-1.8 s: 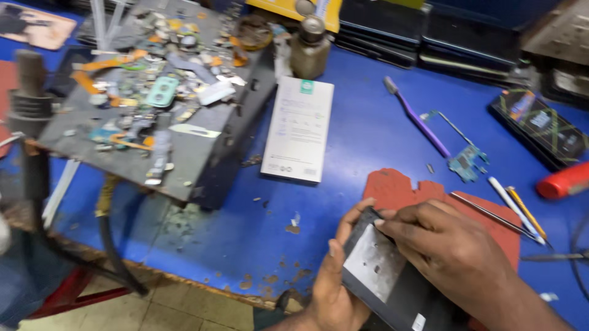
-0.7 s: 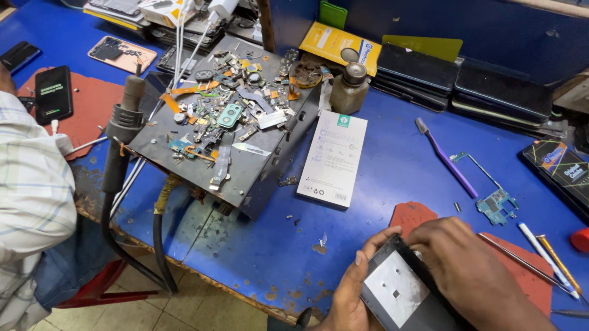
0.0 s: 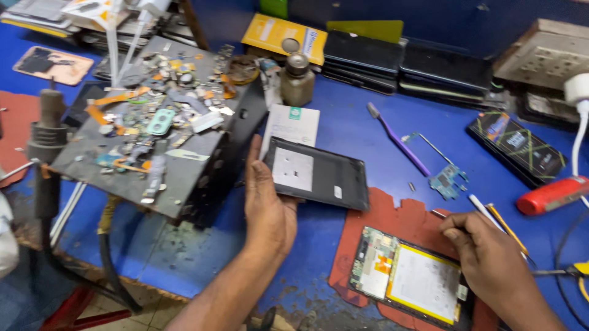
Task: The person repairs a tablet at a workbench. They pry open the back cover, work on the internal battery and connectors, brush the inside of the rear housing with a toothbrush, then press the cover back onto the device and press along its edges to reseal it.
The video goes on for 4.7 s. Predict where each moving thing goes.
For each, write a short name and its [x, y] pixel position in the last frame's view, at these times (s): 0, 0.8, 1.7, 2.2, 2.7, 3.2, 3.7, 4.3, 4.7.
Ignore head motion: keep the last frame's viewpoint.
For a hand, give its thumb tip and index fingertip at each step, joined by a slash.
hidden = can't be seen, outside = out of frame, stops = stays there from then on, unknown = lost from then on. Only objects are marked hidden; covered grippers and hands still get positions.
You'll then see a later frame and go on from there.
open tablet body with yellow-edged battery: [410, 278] [410, 278] [453, 295] [449, 295] [451, 298] [447, 310] stops
left hand: [254, 163]/[257, 138] [330, 210]/[325, 193] [385, 305]/[400, 282] [415, 323]/[416, 289] [423, 329]/[421, 295] [362, 304]/[369, 297] [412, 327]/[406, 314] [389, 294]/[395, 294] [380, 283]/[387, 283]
right hand: [449, 231]/[451, 230] [468, 245]/[466, 244] [462, 249]/[461, 248] [464, 247]/[462, 245] [460, 250]/[459, 247] [473, 261]/[474, 259] [416, 308]/[419, 307] [456, 271]/[450, 252] [443, 273]/[439, 255]

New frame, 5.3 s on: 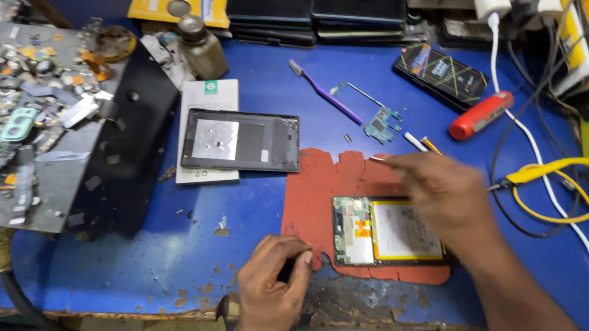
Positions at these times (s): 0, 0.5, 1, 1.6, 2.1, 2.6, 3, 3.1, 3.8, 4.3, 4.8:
left hand: [305, 253]/[302, 249] [316, 262]/[315, 258] [367, 305]/[367, 300] [397, 311]/[402, 306] [401, 315]/[401, 310] [393, 315]/[392, 305] [367, 291]/[364, 285] [358, 286]/[359, 279] [265, 229]/[263, 224] [306, 194]/[304, 185] [391, 175]/[388, 177]
right hand: [407, 179]/[394, 165] [495, 244]/[492, 228] [520, 256]/[525, 244] [534, 261]/[536, 255] [516, 275]/[520, 270] [403, 318]/[404, 298] [382, 295]/[382, 279] [378, 287]/[381, 273] [385, 175]/[386, 169] [396, 169]/[395, 161] [403, 179]/[406, 162]

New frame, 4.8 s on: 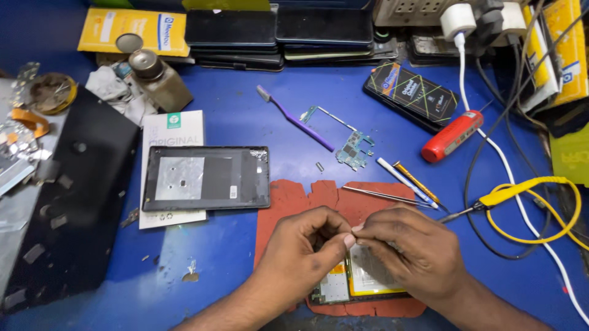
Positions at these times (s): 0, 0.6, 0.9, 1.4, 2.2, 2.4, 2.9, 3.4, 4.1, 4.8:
tiny metallic side button: [355, 235] [349, 234] [348, 233] [339, 232] [349, 235] [351, 239] [349, 239] [349, 239] [344, 237] [345, 231]
left hand: [352, 239]/[350, 239] [339, 237]/[347, 235] [337, 236]/[346, 236] [334, 235]/[338, 237] [342, 235]/[349, 239] [344, 240]/[348, 241] [343, 240]/[346, 243] [341, 241]/[345, 245] [338, 241]/[340, 243] [335, 232]/[341, 236]
right hand: [365, 242]/[367, 227] [355, 245]/[360, 231] [353, 244]/[359, 230] [346, 243]/[348, 230] [364, 237]/[357, 229] [364, 241]/[360, 233] [358, 243]/[358, 233] [360, 241]/[356, 236] [352, 241]/[354, 233] [363, 233]/[361, 233]

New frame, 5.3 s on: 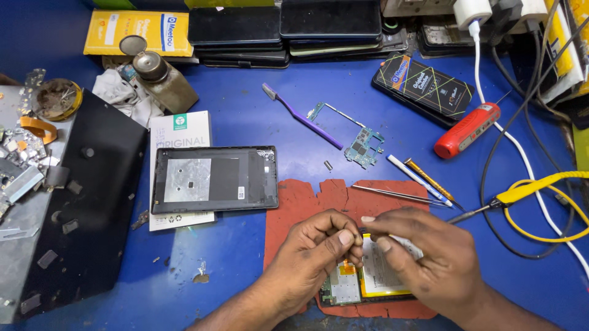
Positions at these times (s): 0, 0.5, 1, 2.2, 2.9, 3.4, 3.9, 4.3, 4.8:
tiny metallic side button: [344, 228] [328, 217] [311, 206] [347, 224] stops
left hand: [345, 232]/[356, 239] [341, 231]/[352, 237] [303, 211]/[302, 209] [334, 230]/[330, 223] [336, 234]/[331, 229] [337, 235]/[334, 230] stops
right hand: [383, 243]/[374, 222] [379, 239]/[370, 219] [352, 219]/[351, 209] [372, 233]/[369, 217] [364, 239]/[377, 219] [364, 237]/[380, 222] [363, 237]/[380, 225] stops

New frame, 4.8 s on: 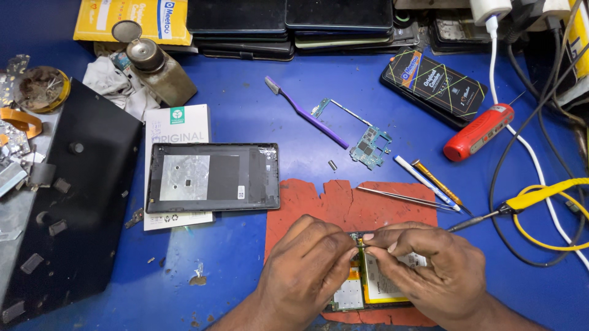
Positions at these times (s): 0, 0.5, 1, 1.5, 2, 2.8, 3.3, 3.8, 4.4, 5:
black tablet back cover: [214, 177] [214, 177] [214, 177] [214, 177] [214, 177] [214, 177] [214, 177] [222, 178] [341, 229] [354, 268]
tiny metallic side button: [359, 241] [363, 240] hidden hidden hidden hidden [292, 293] [290, 292] hidden hidden
left hand: [352, 253]/[350, 248] [356, 252]/[351, 245] [353, 252]/[350, 245] [335, 239]/[331, 237] [326, 234]/[324, 231] [293, 302]/[291, 298] [274, 310]/[282, 292] [209, 271]/[214, 253] outside [297, 312]/[295, 274]
right hand: [375, 250]/[397, 245] [376, 249]/[401, 242] [374, 252]/[374, 236] [390, 228]/[384, 217] [387, 229]/[377, 216] [397, 260]/[394, 244] [360, 271]/[355, 253] [384, 257]/[381, 240] [393, 271]/[373, 220] [396, 292]/[378, 257]

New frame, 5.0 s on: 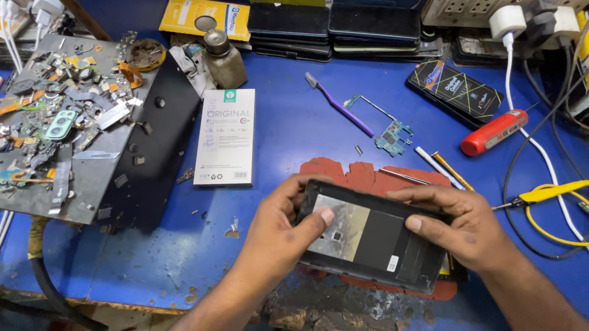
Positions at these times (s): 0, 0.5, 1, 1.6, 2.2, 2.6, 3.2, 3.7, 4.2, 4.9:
black tablet back cover: [370, 236] [367, 247] [282, 166] [365, 224] [386, 205] [377, 205] [371, 212] [330, 253] [347, 274] [361, 249]
purple toothbrush: [341, 109] [341, 109] [341, 109] [341, 109] [341, 109] [341, 109] [341, 109] [341, 109] [333, 101] [371, 217]
left hand: [330, 211]/[329, 186] [337, 212]/[338, 210] [240, 168]/[243, 156] [319, 205]/[320, 199] [321, 215]/[320, 200] [316, 200]/[309, 191] [311, 195]/[306, 183] [295, 225]/[290, 188] [300, 251]/[297, 220] [303, 223]/[305, 196]
right hand: [411, 223]/[396, 198] [410, 229]/[394, 204] [451, 183]/[439, 159] [422, 211]/[412, 180] [440, 205]/[442, 192] [431, 210]/[434, 199] [428, 216]/[434, 195] [404, 215]/[393, 184] [337, 117]/[331, 104] [372, 234]/[357, 211]

